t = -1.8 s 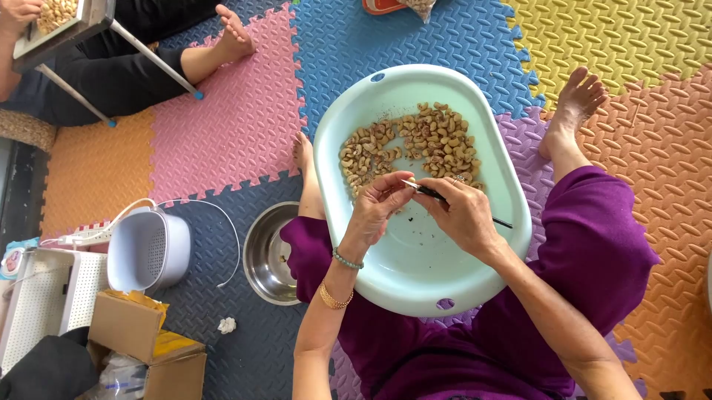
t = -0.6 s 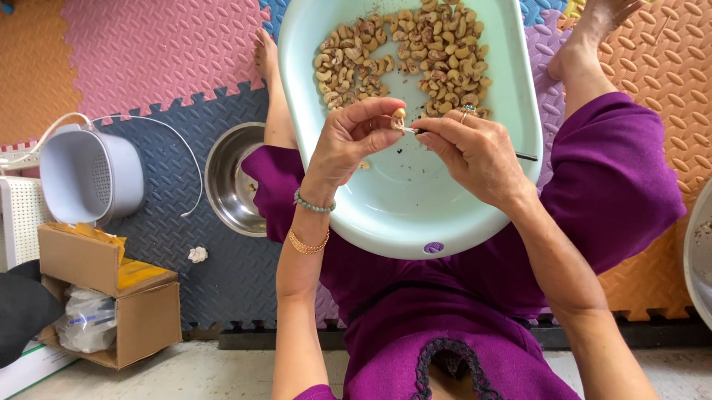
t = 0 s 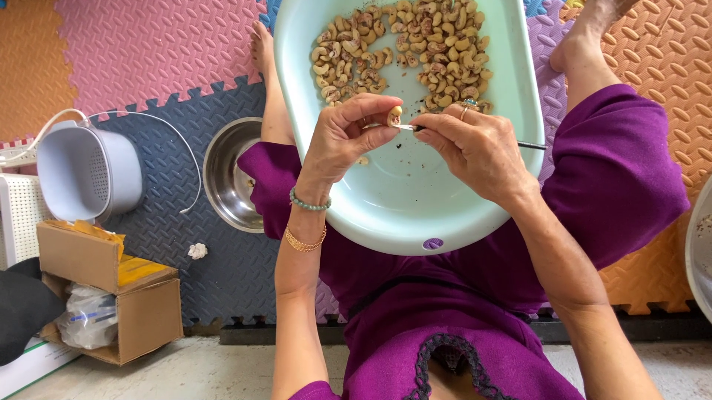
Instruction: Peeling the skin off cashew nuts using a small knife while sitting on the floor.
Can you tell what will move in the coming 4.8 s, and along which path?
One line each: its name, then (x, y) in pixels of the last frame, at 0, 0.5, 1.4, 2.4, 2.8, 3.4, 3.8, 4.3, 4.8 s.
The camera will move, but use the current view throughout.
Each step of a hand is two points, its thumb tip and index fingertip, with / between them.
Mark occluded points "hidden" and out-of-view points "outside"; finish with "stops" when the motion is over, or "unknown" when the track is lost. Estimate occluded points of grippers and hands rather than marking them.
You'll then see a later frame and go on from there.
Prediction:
small black-handled knife: (468, 137) (468, 134) (465, 138) (474, 136) (463, 138) (457, 128) (465, 116) (469, 122) (459, 131)
cashew nut: (395, 116) (394, 121) (394, 123) (382, 118) (387, 118) (395, 119) (401, 120) (409, 125) (388, 112)
left hand: (393, 134)/(393, 103) (394, 138)/(393, 110) (395, 140)/(393, 112) (387, 132)/(380, 103) (419, 135)/(412, 114) (400, 135)/(407, 109) (393, 131)/(393, 111) (410, 145)/(407, 108) (385, 129)/(379, 99)
right hand: (422, 129)/(417, 123) (419, 131)/(414, 127) (422, 131)/(413, 124) (428, 129)/(420, 120) (418, 128)/(418, 115) (419, 127)/(412, 106) (418, 127)/(411, 102) (423, 118)/(416, 110) (419, 127)/(411, 117)

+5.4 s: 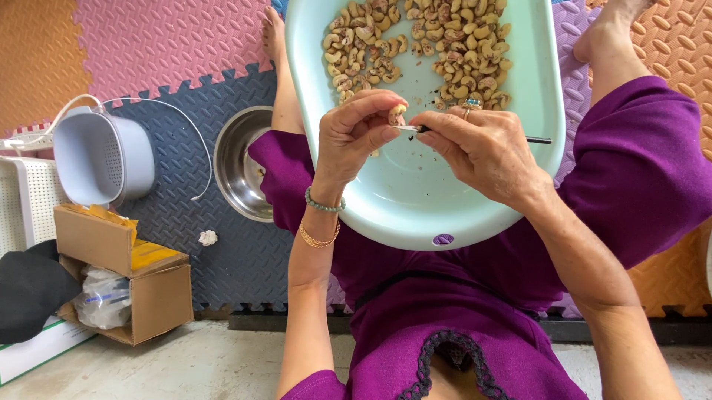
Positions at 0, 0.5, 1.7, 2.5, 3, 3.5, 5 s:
small black-handled knife: (473, 134) (474, 131) (487, 124) (481, 129) (476, 125) stops
right hand: (426, 130)/(417, 124) (424, 128)/(417, 122) (431, 121)/(425, 112) (427, 130)/(422, 124) (425, 120)/(420, 113) stops

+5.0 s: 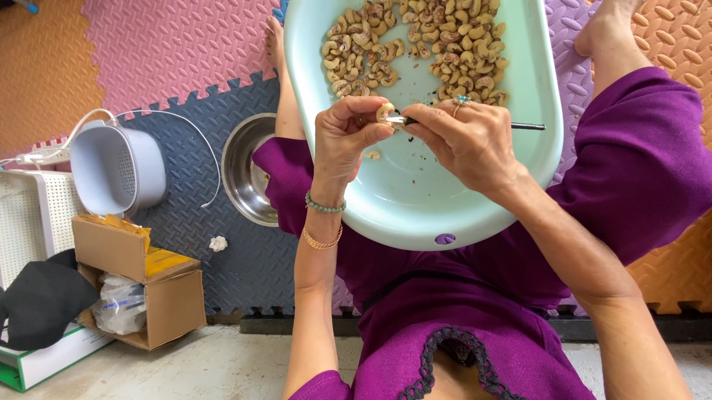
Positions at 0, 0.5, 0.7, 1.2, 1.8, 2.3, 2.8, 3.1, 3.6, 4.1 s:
small black-handled knife: (465, 123) (473, 122) (466, 115) (455, 130) (466, 129) (468, 123) (475, 119) (464, 122) (474, 119) (449, 119)
right hand: (414, 122)/(410, 112) (419, 114)/(408, 102) (421, 108)/(418, 93) (415, 123)/(406, 118) (417, 125)/(411, 121) (413, 122)/(408, 114) (423, 111)/(413, 100) (415, 121)/(410, 112) (417, 113)/(411, 101) (402, 118)/(406, 98)

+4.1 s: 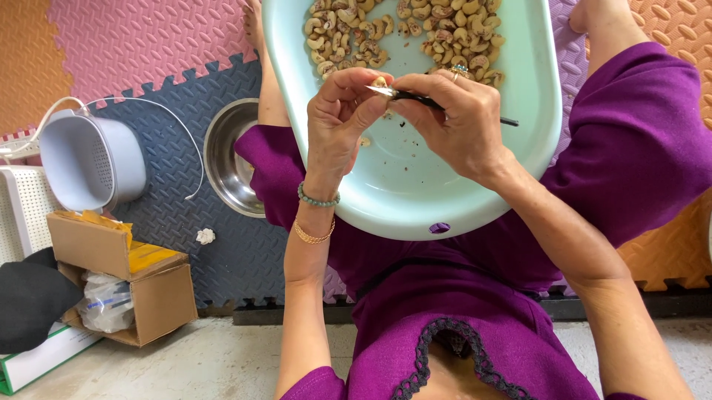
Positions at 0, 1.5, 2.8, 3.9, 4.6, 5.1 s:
small black-handled knife: (443, 104) (453, 116) (454, 108) stops
right hand: (393, 105)/(397, 83) (402, 111)/(400, 98) (400, 99)/(399, 88) (400, 104)/(401, 90) (408, 97)/(403, 85) (409, 93)/(409, 93)

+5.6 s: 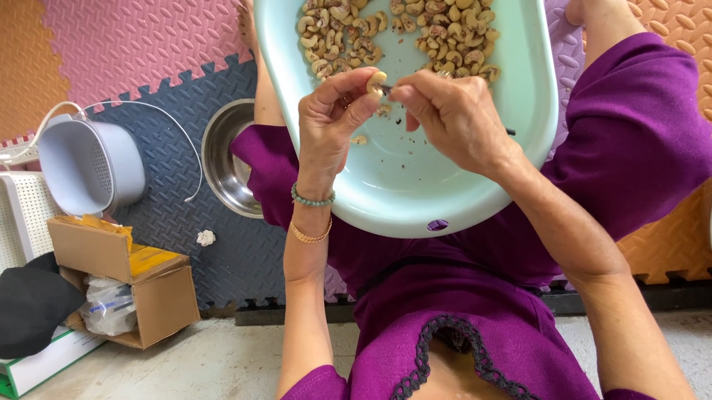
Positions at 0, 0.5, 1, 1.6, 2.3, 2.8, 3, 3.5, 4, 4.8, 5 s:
small black-handled knife: (446, 108) (449, 104) (454, 99) (451, 101) (453, 105) (460, 110) (460, 111) (455, 110) (461, 106) stops
cashew nut: (376, 83) (373, 82) (370, 82) (371, 82) (371, 87) (376, 96) (377, 97) (371, 97) stops
left hand: (377, 106)/(369, 73) (373, 103)/(367, 67) (376, 104)/(365, 72) (376, 104)/(366, 72) (360, 103)/(367, 69) (374, 115)/(374, 80) (382, 118)/(377, 81) (376, 118)/(370, 84) stops
right hand: (397, 94)/(400, 104) (395, 96)/(397, 86) (393, 82)/(402, 76) (390, 90)/(399, 80) (394, 98)/(396, 88) (399, 106)/(400, 100) (398, 111)/(400, 102) (398, 111)/(399, 101) (395, 97)/(400, 91) (399, 109)/(399, 99) (395, 102)/(398, 96)

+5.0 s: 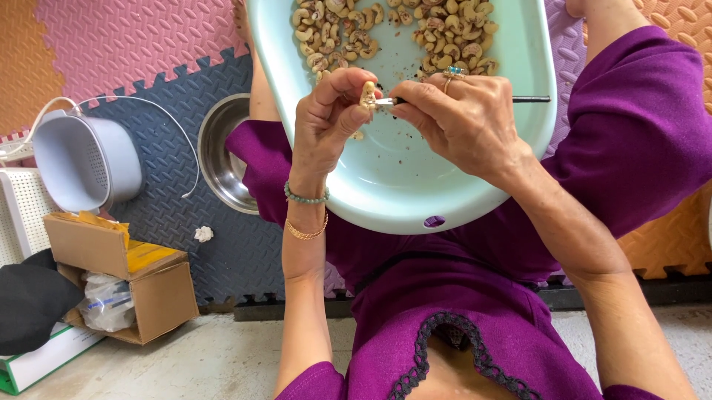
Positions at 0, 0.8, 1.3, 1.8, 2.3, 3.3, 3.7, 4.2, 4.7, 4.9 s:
small black-handled knife: (461, 100) (458, 99) (464, 95) (453, 95) (452, 98) (463, 91) (461, 95) (471, 85) (462, 96) (467, 98)
left hand: (373, 116)/(367, 79) (374, 114)/(368, 78) (374, 113)/(371, 75) (350, 97)/(367, 74) (365, 105)/(371, 72) (361, 103)/(368, 74) (368, 106)/(370, 76) (367, 113)/(371, 83) (369, 111)/(368, 78) (366, 105)/(370, 82)
right hand: (394, 97)/(397, 92) (395, 95)/(399, 87) (394, 86)/(398, 77) (395, 89)/(398, 75) (395, 94)/(398, 80) (400, 78)/(402, 68) (394, 85)/(400, 77) (405, 69)/(408, 55) (396, 88)/(400, 79) (405, 89)/(400, 85)

